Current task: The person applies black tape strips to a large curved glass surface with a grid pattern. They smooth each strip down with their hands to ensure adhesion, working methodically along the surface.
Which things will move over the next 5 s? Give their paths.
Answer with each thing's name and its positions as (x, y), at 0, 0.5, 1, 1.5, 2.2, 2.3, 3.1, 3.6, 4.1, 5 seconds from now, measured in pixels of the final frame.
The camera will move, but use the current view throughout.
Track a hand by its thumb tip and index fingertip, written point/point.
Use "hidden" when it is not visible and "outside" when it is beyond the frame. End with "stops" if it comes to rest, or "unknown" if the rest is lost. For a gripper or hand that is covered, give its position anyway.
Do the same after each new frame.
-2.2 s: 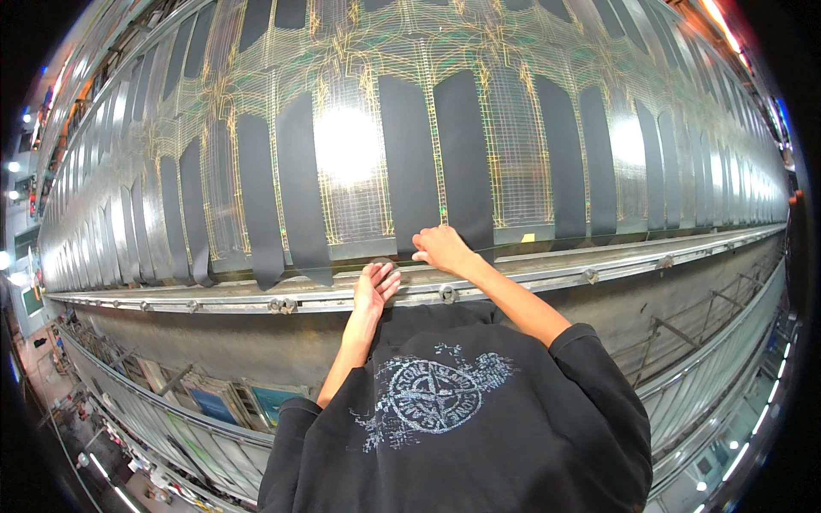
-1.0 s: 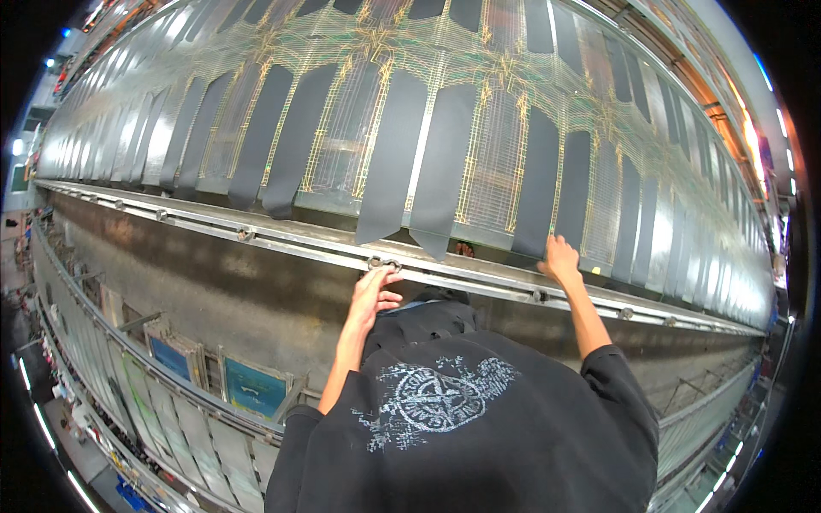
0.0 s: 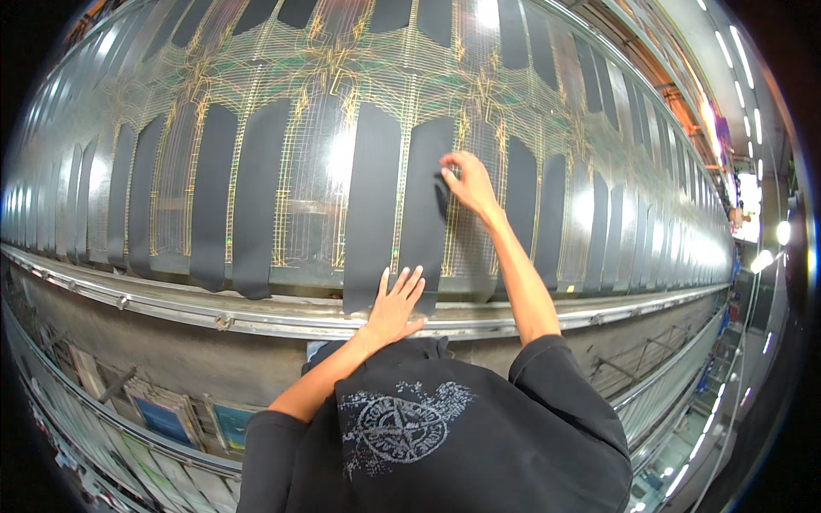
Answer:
black strip with angled ends: (425, 212) (425, 210) (442, 185) (426, 208) stops
right hand: (443, 173)/(442, 162) (424, 133)/(428, 126) (457, 138)/(463, 131) (425, 132)/(430, 130) (423, 132)/(428, 129) (422, 133)/(427, 128) (399, 261)/(398, 227) (428, 273)/(433, 258) (443, 302)/(447, 296) (353, 303)/(355, 293)

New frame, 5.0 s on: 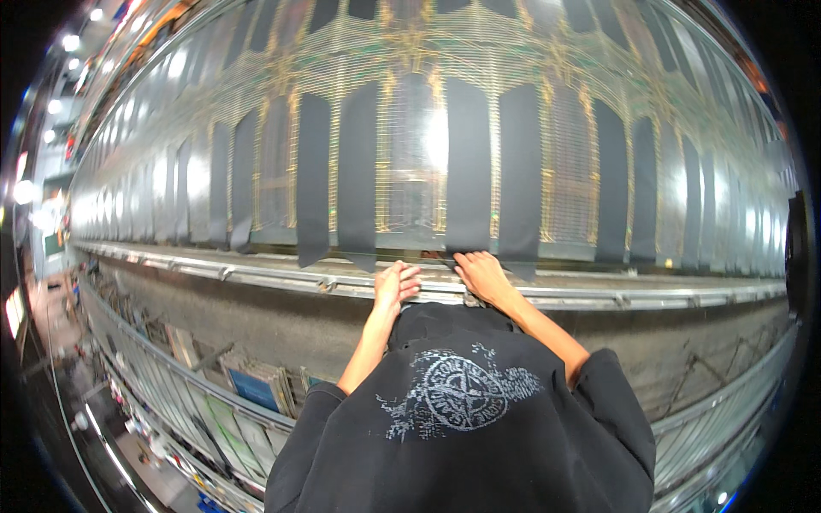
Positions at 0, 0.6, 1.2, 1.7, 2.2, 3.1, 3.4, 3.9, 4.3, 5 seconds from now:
black strip with angled ends: (358, 173) (358, 173) (358, 173) (358, 173) (358, 174) (348, 168) (348, 169) (358, 168) (351, 166) (330, 158)
left hand: (397, 261)/(406, 264) (366, 288)/(380, 291) (309, 266)/(319, 270) (368, 284)/(369, 247) (373, 295)/(372, 253) (367, 289)/(375, 257) (366, 288)/(374, 258) unknown
right hand: (454, 271)/(457, 261) (464, 260)/(474, 262) (400, 252)/(416, 245) (373, 148)/(375, 134) (372, 98)/(369, 90) (366, 89)/(375, 86) (368, 94)/(378, 91) (372, 94)/(378, 91) (371, 95)/(377, 92) (349, 121)/(358, 94)

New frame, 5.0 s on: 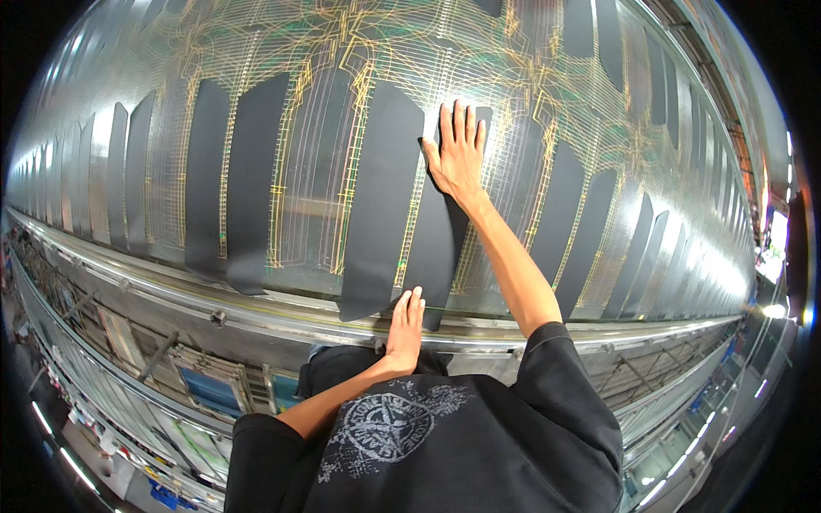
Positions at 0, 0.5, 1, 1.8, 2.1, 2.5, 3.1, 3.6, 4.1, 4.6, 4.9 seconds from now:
black strip with angled ends: (381, 199) (381, 199) (381, 199) (377, 199) (377, 202) (372, 265) (377, 193) (376, 193) (374, 193) (374, 193) (373, 204)
left hand: (408, 328)/(420, 299) (394, 309)/(392, 292) (391, 283)/(371, 237) (390, 314)/(377, 271) (390, 317)/(376, 270) (392, 321)/(373, 269) (393, 324)/(372, 272) unknown
right hand: (425, 138)/(446, 106) (406, 267)/(416, 237) (422, 220)/(428, 204) (396, 111)/(406, 109) (395, 118)/(404, 112) (370, 250)/(371, 238) (398, 106)/(407, 99) (395, 111)/(404, 104) (396, 111)/(406, 104) (397, 112)/(408, 105) (399, 117)/(418, 88)

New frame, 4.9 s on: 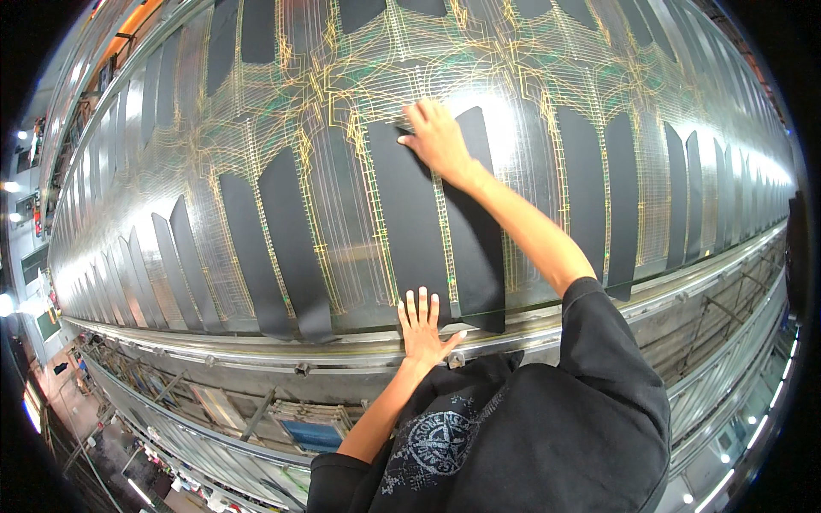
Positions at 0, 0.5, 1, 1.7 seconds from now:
right hand: (403, 144)/(408, 112) (373, 197)/(378, 153) (508, 308)/(512, 298) (482, 310)/(493, 301)

